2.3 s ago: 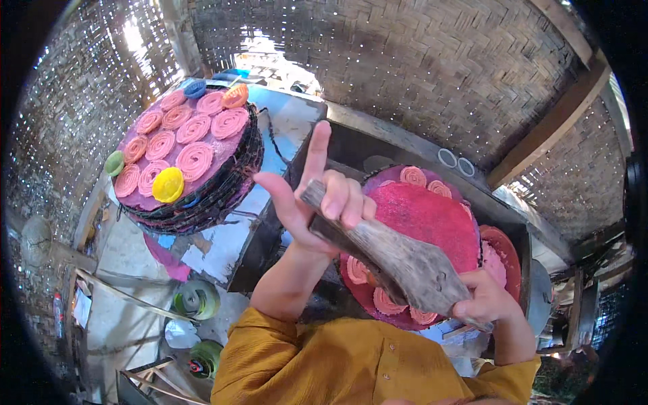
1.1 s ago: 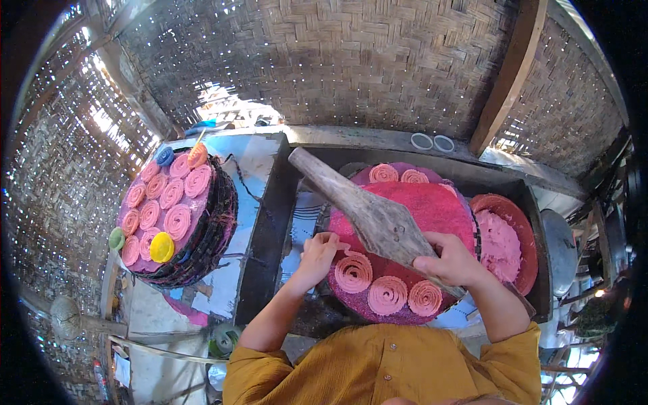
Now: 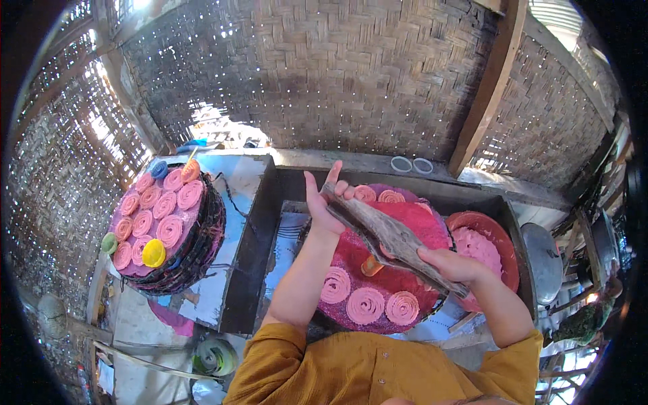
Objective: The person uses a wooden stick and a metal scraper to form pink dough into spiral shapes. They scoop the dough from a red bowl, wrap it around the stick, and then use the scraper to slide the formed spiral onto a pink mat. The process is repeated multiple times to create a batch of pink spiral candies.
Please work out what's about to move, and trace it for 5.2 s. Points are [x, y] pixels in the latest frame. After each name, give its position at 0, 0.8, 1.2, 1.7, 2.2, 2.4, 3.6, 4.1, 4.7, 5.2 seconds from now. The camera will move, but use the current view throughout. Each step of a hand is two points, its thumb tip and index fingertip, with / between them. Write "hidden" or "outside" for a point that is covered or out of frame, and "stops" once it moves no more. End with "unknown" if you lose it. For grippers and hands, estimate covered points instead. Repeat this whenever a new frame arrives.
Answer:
wooden press handle with white plunger: [393, 238] [392, 241] [403, 248] [385, 251] [418, 252] [420, 251] [451, 238] [457, 240] [519, 239] [563, 297]
wooden press handle with brass barrel: [383, 255] [381, 256] [389, 258] [398, 262] [407, 265] [411, 263] [439, 251] [444, 252] [487, 260] [452, 265]
left hand: [304, 174]/[339, 161] [304, 181]/[319, 160] [300, 179]/[324, 164] [273, 177]/[300, 166] [352, 181]/[386, 183] [387, 234]/[396, 244] [371, 240]/[365, 249] [376, 263]/[387, 240] [469, 265]/[467, 255] [455, 290]/[458, 268]
right hand: [418, 251]/[414, 274] [422, 263]/[424, 265] [435, 272]/[429, 264] [420, 276]/[412, 265] [446, 279]/[443, 282] [451, 281]/[450, 285] [477, 274]/[466, 276] [483, 277]/[465, 280] [503, 253]/[522, 227] [586, 279]/[599, 260]

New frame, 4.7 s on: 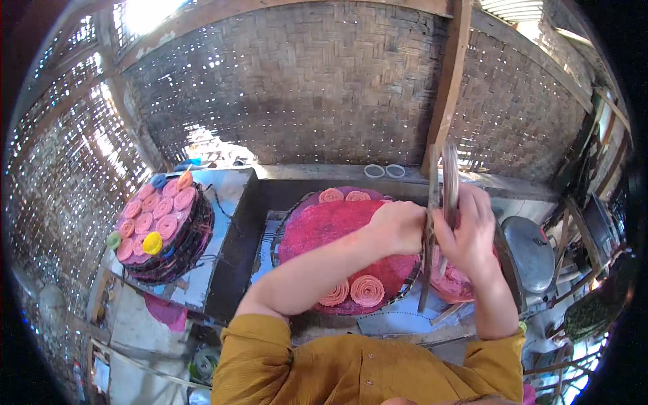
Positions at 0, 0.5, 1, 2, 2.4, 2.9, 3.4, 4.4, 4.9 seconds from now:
wooden press handle with white plunger: [451, 202] [534, 266] [449, 200] [377, 235] [423, 240] [442, 234] [444, 249] [433, 256] [448, 258]
wooden press handle with brass barrel: [429, 231] [395, 238] [366, 209] [312, 213] [362, 210] [451, 243] [454, 249] [445, 252] [458, 246]
metal scraper with wooden handle: hidden hidden [470, 284] [461, 287] [462, 288] [512, 249] [515, 235] [510, 236] [497, 229]
left hand: [418, 241]/[416, 232] [401, 261]/[403, 241] [377, 205]/[385, 184] [309, 225]/[321, 200] [378, 225]/[371, 193] [460, 250]/[451, 229] [460, 257]/[454, 239] [446, 253]/[440, 241] [460, 235]/[456, 224]
right hand: [437, 218]/[451, 191] [557, 244]/[571, 222] [466, 290]/[472, 280] [460, 293]/[461, 292] [464, 293]/[461, 290] [514, 262]/[503, 256] [491, 249]/[491, 241] [490, 250]/[489, 244] [496, 241]/[499, 236]

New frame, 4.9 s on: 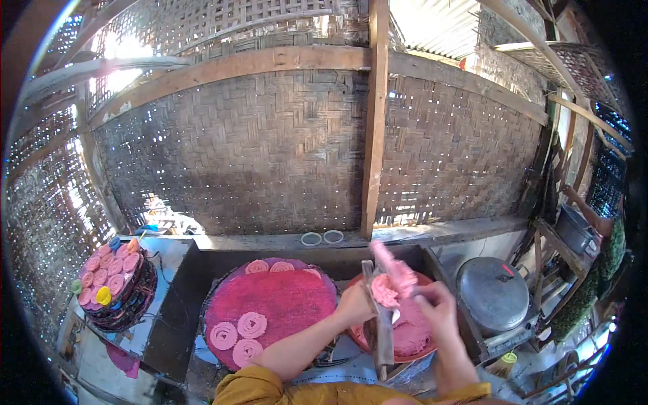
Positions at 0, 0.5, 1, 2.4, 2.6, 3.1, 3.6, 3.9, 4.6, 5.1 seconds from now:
wooden press handle with white plunger: [373, 322] [363, 310] [355, 308] [318, 315] [308, 315] [312, 282] [357, 232] [291, 235] [280, 262] [318, 278]
wooden press handle with brass barrel: [383, 309] [372, 308] [363, 308] [288, 321] [297, 326] [293, 298] [348, 271] [284, 277] [268, 292] [282, 315]
metal scraper with wooden handle: [411, 291] [411, 306] [407, 312] hidden [423, 341] stops
left hand: [382, 298]/[380, 287] [369, 296]/[365, 286] [364, 298]/[360, 287] [311, 357]/[312, 315] [312, 356]/[311, 318] [317, 329]/[316, 294] [357, 283]/[358, 259] [297, 282]/[297, 253] [285, 300]/[285, 268] [249, 294]/[280, 228]
right hand: [422, 300]/[425, 294] [408, 311]/[419, 301] [401, 319]/[413, 310] [327, 370]/[324, 328] [322, 367]/[318, 323] [313, 352]/[320, 292] [345, 309]/[340, 300] [284, 330]/[286, 317] [383, 321]/[386, 308] [362, 346]/[319, 340]

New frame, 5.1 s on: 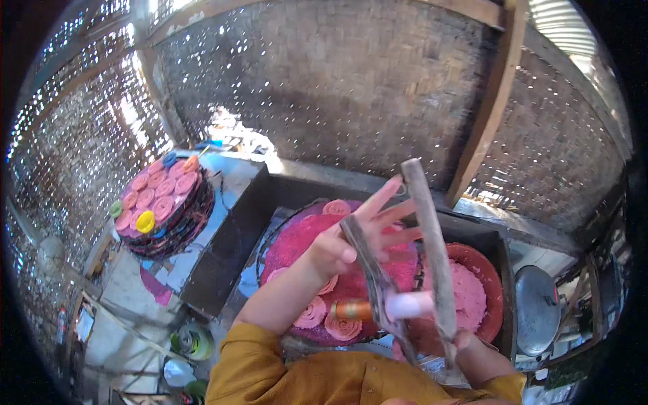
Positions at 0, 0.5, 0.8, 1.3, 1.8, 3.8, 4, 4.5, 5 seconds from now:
wooden press handle with white plunger: [435, 258] [419, 231] [390, 239] [377, 236] [366, 246] [355, 249] [356, 245] [408, 234] [430, 235]
wooden press handle with brass barrel: [379, 294] [386, 274] [367, 265] [358, 261] [349, 267] [325, 239] [327, 240] [378, 249] [401, 249]
left hand: [357, 270]/[403, 183] [370, 214]/[372, 153] [324, 187]/[352, 173] [290, 186]/[332, 162] [269, 195]/[317, 158] [322, 254]/[331, 255] [322, 261]/[326, 262] [340, 307]/[333, 291] [341, 312]/[334, 291]
right hand: [449, 347]/[397, 320] [436, 286]/[406, 287] [425, 278]/[400, 285] [436, 285]/[409, 284] [442, 306]/[413, 295] [389, 301]/[377, 270] [390, 303]/[375, 273] [428, 303]/[409, 276] [449, 304]/[425, 279]

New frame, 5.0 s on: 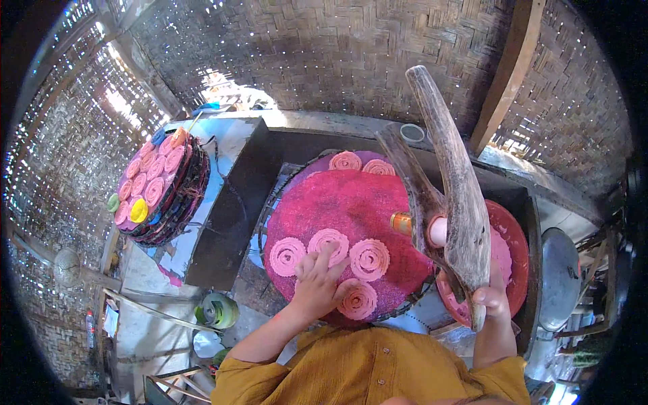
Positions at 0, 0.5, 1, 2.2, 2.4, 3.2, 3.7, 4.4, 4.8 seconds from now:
wooden press handle with white plunger: [462, 202] [480, 211] [448, 233] [452, 253] [447, 244] [445, 266] [482, 257] [468, 234] [481, 234]
wooden press handle with brass barrel: [425, 218] [442, 222] [409, 262] [429, 265] [421, 250] [414, 271] [453, 242] [443, 222] [456, 227]
left hand: [355, 285]/[347, 260] [360, 298]/[369, 268] [299, 164]/[382, 141] [353, 149]/[411, 128] [336, 136]/[399, 109] [313, 149]/[391, 118] [391, 137]/[457, 135] [417, 226]/[419, 231] [396, 274]/[396, 254]
right hand: [479, 296]/[452, 255] [491, 302]/[464, 264] [489, 322]/[441, 292] [491, 305]/[474, 297] [487, 303]/[474, 292] [483, 327]/[474, 305] [506, 321]/[495, 298] [491, 296]/[479, 275] [503, 299]/[485, 280]

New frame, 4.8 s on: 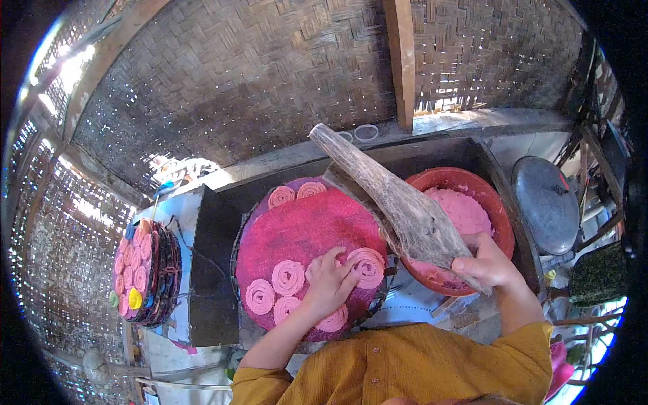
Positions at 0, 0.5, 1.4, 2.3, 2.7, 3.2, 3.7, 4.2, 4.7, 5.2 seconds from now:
wooden press handle with white plunger: [410, 213] [424, 208] [428, 210] [426, 215] [429, 214] [434, 213] [444, 210] [537, 182] [352, 260] [325, 266]
wooden press handle with brass barrel: [380, 218] [397, 216] [403, 229] [400, 235] [402, 233] [408, 233] [418, 232] [502, 199] [335, 289] [321, 286]
left hand: [358, 278]/[352, 259] [358, 297]/[352, 270] [304, 342]/[315, 327] [330, 314]/[320, 290] [333, 317]/[319, 292] [303, 298]/[291, 275] [327, 303]/[322, 286] [438, 274]/[441, 248] [228, 195]/[268, 158] [229, 233]/[248, 200]
right hand: [453, 267]/[442, 251] [468, 265]/[451, 251] [472, 273]/[451, 267] [467, 281]/[445, 269] [468, 279]/[445, 268] [471, 278]/[448, 270] [482, 279]/[456, 269] [543, 256]/[511, 237] [421, 282]/[399, 294] [378, 276]/[388, 292]

